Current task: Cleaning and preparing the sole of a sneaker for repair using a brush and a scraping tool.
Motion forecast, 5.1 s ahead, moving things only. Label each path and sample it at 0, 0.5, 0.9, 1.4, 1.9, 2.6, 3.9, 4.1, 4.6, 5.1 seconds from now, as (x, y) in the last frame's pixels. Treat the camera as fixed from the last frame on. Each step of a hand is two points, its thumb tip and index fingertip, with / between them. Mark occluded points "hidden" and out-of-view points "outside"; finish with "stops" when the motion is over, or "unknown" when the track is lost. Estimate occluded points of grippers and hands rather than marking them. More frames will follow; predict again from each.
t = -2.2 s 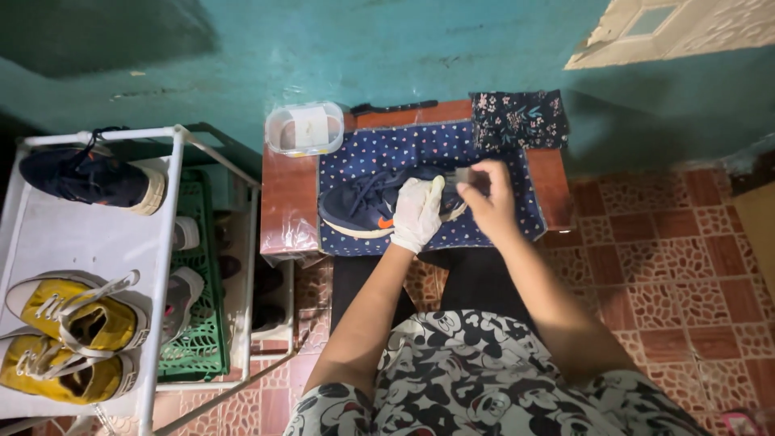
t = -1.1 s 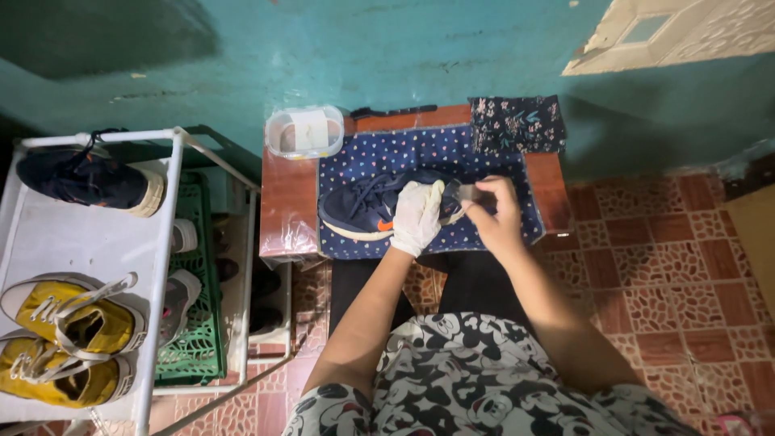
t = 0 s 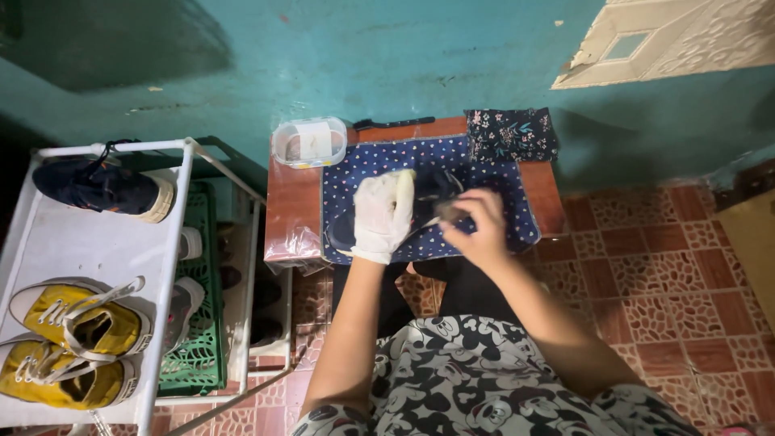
navy sneaker with orange logo: (404, 211) (400, 212) (399, 217) (402, 213) (411, 211) (469, 179) (479, 216) (495, 218) (502, 208) (503, 209)
wooden shoe brush: (453, 212) (452, 212) (475, 188) (468, 197) (497, 198) (540, 180) (536, 235) (529, 226) (533, 242) (553, 219)
left hand: (410, 180)/(416, 178) (432, 228)/(416, 189) (431, 237)/(416, 217) (414, 206)/(417, 185) (447, 228)/(425, 212) (441, 154)/(429, 121) (500, 248)/(482, 186) (511, 253)/(499, 191) (531, 242)/(515, 185) (527, 241)/(515, 186)
right hand: (440, 220)/(454, 205) (440, 221)/(453, 207) (465, 191)/(477, 181) (458, 208)/(472, 189) (483, 205)/(498, 187) (535, 189)/(556, 168) (517, 252)/(534, 231) (508, 238)/(516, 218) (503, 250)/(523, 226) (533, 223)/(548, 202)

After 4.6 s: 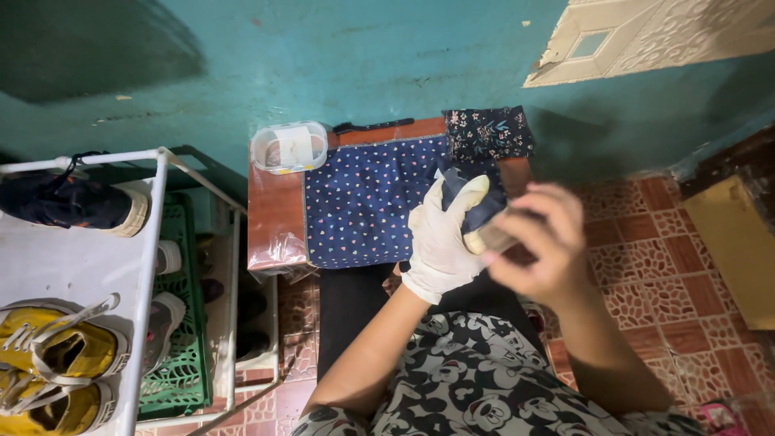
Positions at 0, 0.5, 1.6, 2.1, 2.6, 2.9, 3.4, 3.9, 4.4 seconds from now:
navy sneaker with orange logo: (475, 206) (476, 207) (479, 206) (481, 208) (487, 205) (484, 211) (481, 220) (421, 231) (403, 233)
wooden shoe brush: (506, 237) (525, 213) (527, 216) (514, 226) (524, 234) (512, 239) (531, 209) (471, 230) (444, 236)
left hand: (505, 237)/(486, 183) (502, 237)/(486, 184) (501, 236)/(484, 175) (508, 244)/(496, 184) (508, 239)/(503, 185) (507, 243)/(500, 191) (498, 247)/(486, 197) (414, 289)/(395, 227) (398, 291)/(350, 225)
right hand: (478, 248)/(496, 222) (505, 218)/(518, 197) (511, 221)/(526, 208) (496, 243)/(509, 227) (500, 251)/(515, 238) (497, 253)/(508, 243) (522, 213)/(537, 207) (470, 230)/(462, 206) (425, 240)/(435, 222)

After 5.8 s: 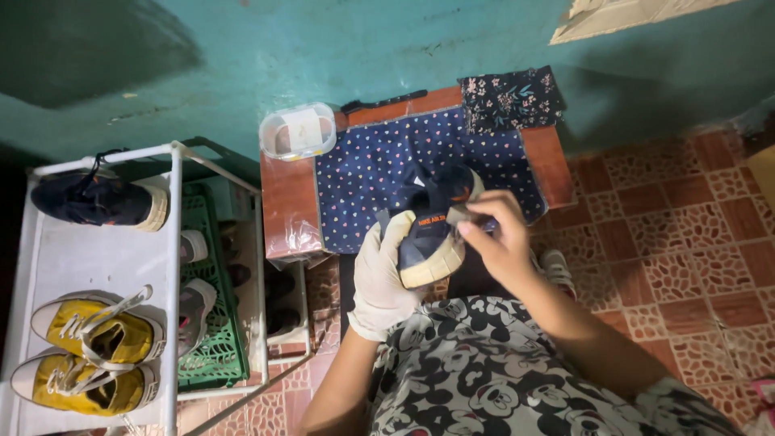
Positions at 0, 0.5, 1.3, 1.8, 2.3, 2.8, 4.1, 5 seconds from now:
wooden shoe brush: (467, 217) (466, 250) (467, 227) (464, 217) (460, 220) (460, 214) (478, 191) (485, 188)
left hand: (426, 277)/(408, 209) (428, 270)/(406, 211) (423, 275)/(417, 212) (432, 286)/(428, 210) (435, 290)/(419, 203) (415, 272)/(411, 195) (416, 267)/(396, 195) (415, 274)/(401, 199)
right hand: (459, 224)/(467, 209) (474, 252)/(470, 235) (474, 221)/(465, 212) (474, 211)/(463, 203) (471, 216)/(457, 210) (472, 210)/(460, 201) (489, 194)/(483, 183) (479, 195)/(491, 173)

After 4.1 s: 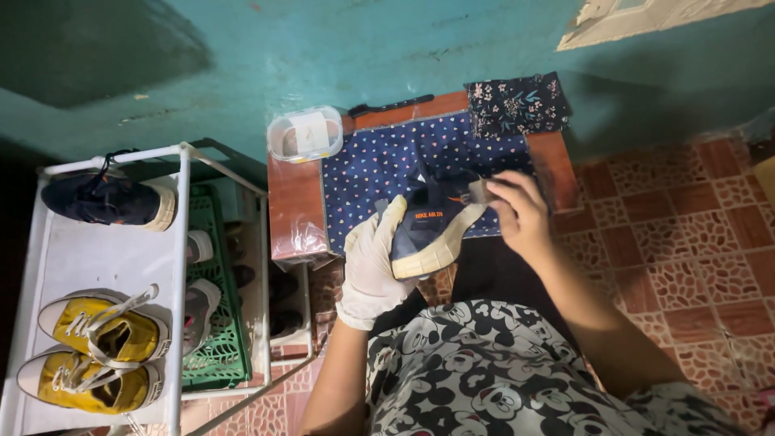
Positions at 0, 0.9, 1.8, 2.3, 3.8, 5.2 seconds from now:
navy sneaker with orange logo: (434, 220) (438, 222) (435, 224) (439, 224) (466, 227) (446, 235)
wooden shoe brush: (482, 193) (489, 190) (491, 206) (496, 206) (493, 221) (482, 224)
left hand: (420, 268)/(400, 196) (418, 275)/(405, 200) (417, 270)/(405, 200) (422, 280)/(415, 202) (462, 291)/(455, 207) (441, 297)/(439, 220)
right hand: (493, 196)/(487, 184) (483, 197)/(494, 175) (475, 229)/(498, 191) (481, 227)/(500, 194) (489, 237)/(501, 200) (474, 243)/(483, 202)

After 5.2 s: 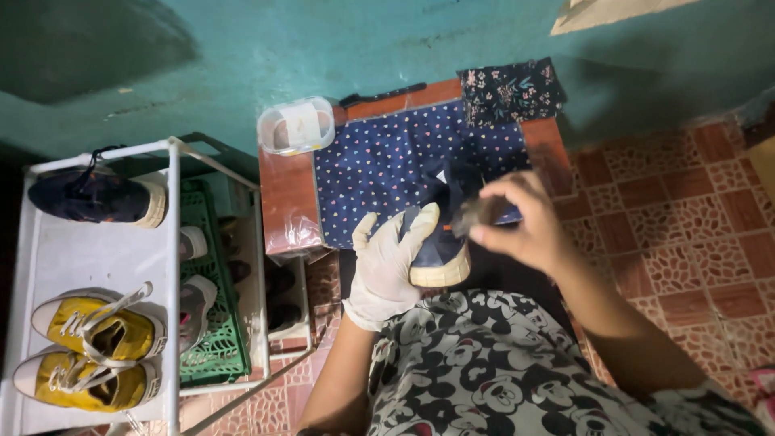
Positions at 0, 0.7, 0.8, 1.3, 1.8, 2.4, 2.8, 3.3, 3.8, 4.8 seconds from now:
navy sneaker with orange logo: (443, 226) (435, 226) (432, 225) (420, 214) (419, 213) (408, 202) (398, 202) (411, 206) (415, 189) (416, 187)
wooden shoe brush: (480, 214) (493, 181) (498, 185) (494, 186) (489, 193) (477, 190) (475, 186) (494, 187) (494, 178) (489, 181)
left hand: (439, 288)/(436, 211) (428, 282)/(416, 217) (425, 284)/(410, 221) (398, 275)/(378, 203) (380, 251)/(379, 204) (350, 177)/(340, 187) (347, 259)/(324, 184) (371, 218)/(337, 178) (374, 224)/(345, 180) (379, 217)/(358, 187)
right hand: (471, 234)/(480, 192) (481, 199)/(499, 166) (486, 200)/(505, 168) (483, 205)/(495, 169) (482, 225)/(484, 187) (465, 213)/(475, 177) (457, 208)/(472, 176) (481, 208)/(500, 177) (474, 203)/(494, 166) (470, 202)/(495, 172)

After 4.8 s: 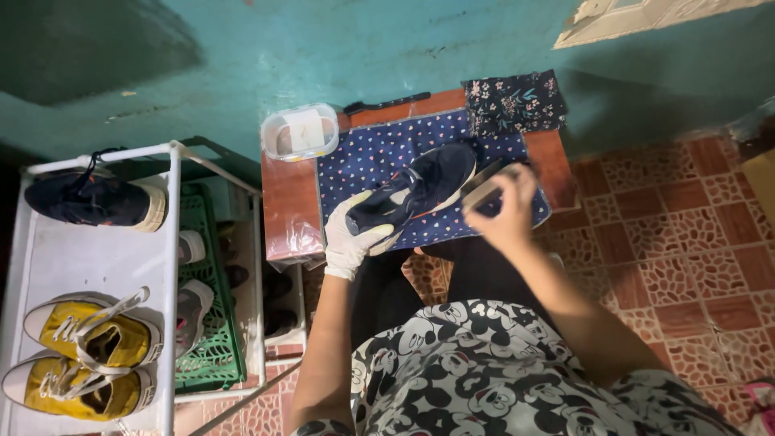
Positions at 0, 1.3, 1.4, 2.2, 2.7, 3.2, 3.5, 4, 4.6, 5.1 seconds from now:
wooden shoe brush: (487, 188) (481, 185) (474, 193) (441, 208) (468, 180) (449, 202) (509, 184) (512, 191) (463, 167) (483, 153)
left hand: (378, 222)/(356, 193) (386, 228)/(364, 197) (385, 227)/(363, 198) (391, 222)/(362, 197) (393, 223)/(366, 197) (407, 231)/(374, 199) (381, 221)/(349, 181) (433, 200)/(426, 188) (435, 204)/(430, 205) (435, 206)/(433, 208)
right hand: (468, 208)/(493, 179) (465, 204)/(487, 165) (458, 217)/(479, 173) (425, 227)/(453, 187) (447, 198)/(484, 162) (433, 220)/(460, 180) (492, 198)/(535, 166) (495, 206)/(540, 171) (450, 192)/(469, 138) (462, 174)/(497, 124)

